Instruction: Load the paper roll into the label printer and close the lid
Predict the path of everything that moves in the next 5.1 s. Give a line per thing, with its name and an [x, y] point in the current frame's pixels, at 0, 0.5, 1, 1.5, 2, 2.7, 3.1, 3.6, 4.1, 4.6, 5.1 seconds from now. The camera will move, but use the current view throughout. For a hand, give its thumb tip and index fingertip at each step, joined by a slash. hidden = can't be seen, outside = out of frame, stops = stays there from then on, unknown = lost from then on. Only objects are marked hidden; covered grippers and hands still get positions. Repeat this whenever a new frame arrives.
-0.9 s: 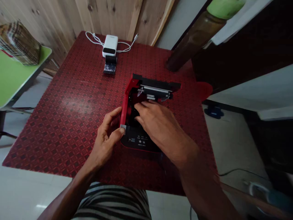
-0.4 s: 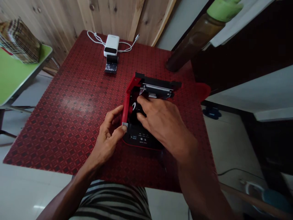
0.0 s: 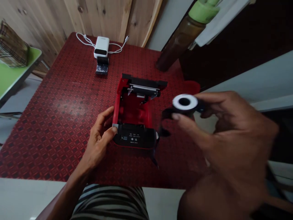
thinner black paper roll with white end: [185, 104] [158, 110] stops
thicker black paper roll with white end: [157, 136] [157, 136] [157, 136] [182, 134] [128, 113] [127, 114] [131, 116] [130, 120] hidden hidden hidden
left hand: [117, 125]/[116, 108] [117, 124]/[115, 107] [116, 124]/[115, 108] [117, 124]/[115, 108] [118, 126]/[116, 109] [117, 126]/[116, 110] [125, 83]/[124, 74] [127, 86]/[125, 91] [123, 117]/[119, 104] [121, 117]/[117, 105] [119, 124]/[117, 109]
right hand: [171, 109]/[179, 101] [153, 112]/[156, 108] [163, 131]/[163, 122] [171, 137]/[171, 127] [136, 114]/[128, 116] [136, 121]/[126, 129] [138, 122]/[136, 131] [141, 130]/[135, 134] [140, 136]/[137, 135] [142, 141]/[142, 132] [138, 151]/[147, 132]

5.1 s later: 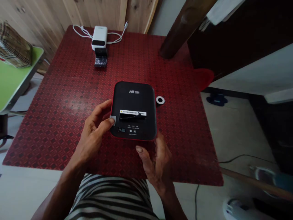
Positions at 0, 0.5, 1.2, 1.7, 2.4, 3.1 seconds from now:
thicker black paper roll with white end: hidden hidden [131, 110] [128, 106] [185, 114] [157, 128]
right hand: [138, 144]/[147, 124] [138, 145]/[149, 125] [154, 146]/[155, 124] [131, 108]/[126, 110] [171, 119]/[179, 105] [161, 137]/[160, 121]

